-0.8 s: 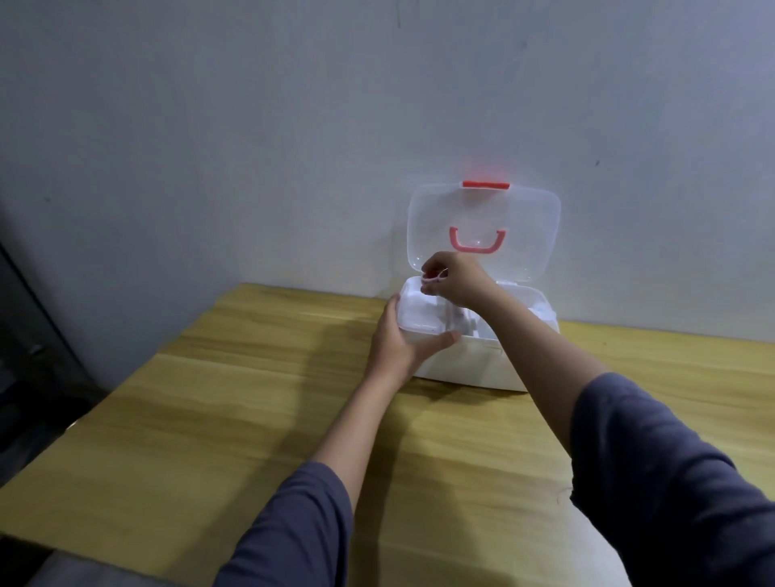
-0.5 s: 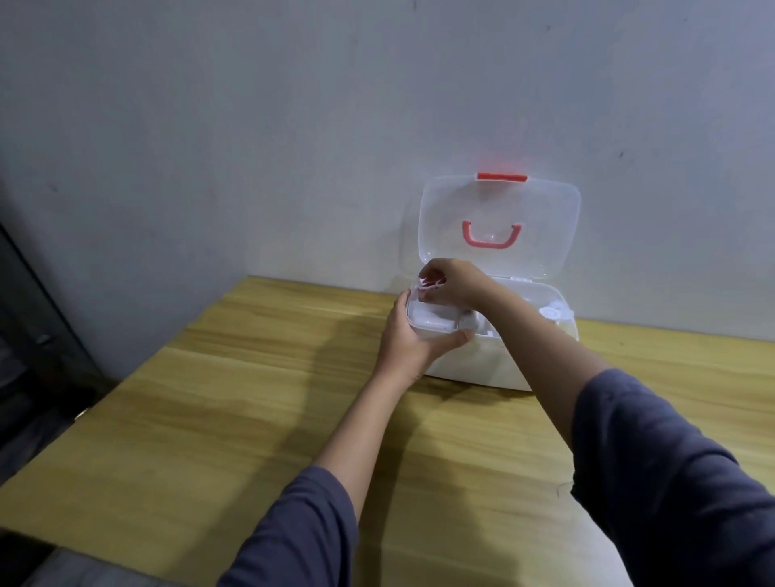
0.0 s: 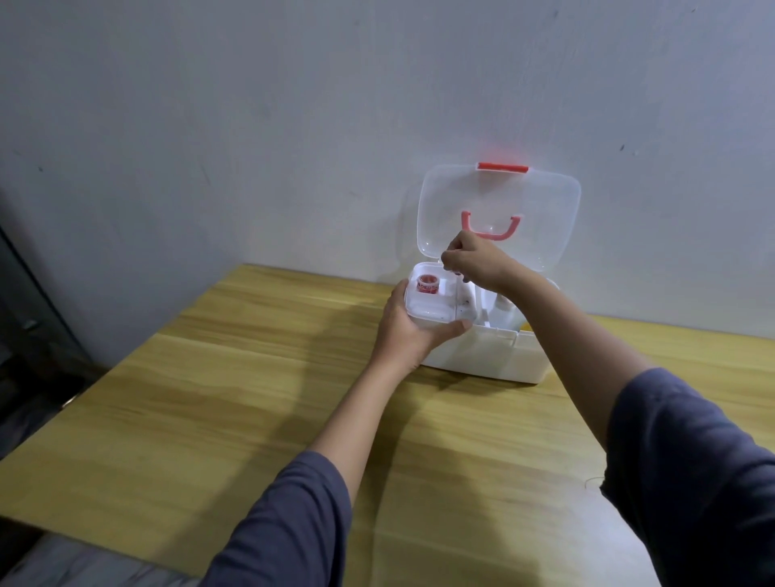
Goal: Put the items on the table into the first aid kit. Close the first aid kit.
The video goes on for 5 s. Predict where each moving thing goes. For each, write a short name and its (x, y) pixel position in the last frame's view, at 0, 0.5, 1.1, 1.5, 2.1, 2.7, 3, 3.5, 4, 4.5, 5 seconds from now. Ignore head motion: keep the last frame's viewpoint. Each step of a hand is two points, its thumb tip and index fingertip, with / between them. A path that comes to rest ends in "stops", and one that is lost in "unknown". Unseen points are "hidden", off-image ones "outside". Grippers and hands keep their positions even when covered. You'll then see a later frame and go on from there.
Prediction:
white first aid kit with clear lid and red latch: (484, 322) (485, 321) (483, 321) (485, 321) (487, 317) (489, 315) (487, 318) (488, 318) (487, 319) (493, 318) (535, 306)
left hand: (467, 326)/(426, 285) (477, 324)/(419, 278) (466, 323)/(416, 279) (467, 322)/(415, 277) (477, 325)/(424, 279) (463, 330)/(432, 285) (446, 336)/(426, 293) (456, 330)/(422, 288) (455, 330)/(421, 288) (458, 330)/(423, 286) (503, 314)/(462, 271)
right hand: (441, 261)/(447, 260) (438, 298)/(434, 279) (437, 289)/(437, 280) (438, 288)/(438, 282) (565, 166)/(567, 167) (570, 249)/(574, 228) (554, 315)/(560, 289) (531, 302)/(556, 278) (504, 347)/(556, 285) (515, 351)/(552, 317) (561, 340)/(589, 312)

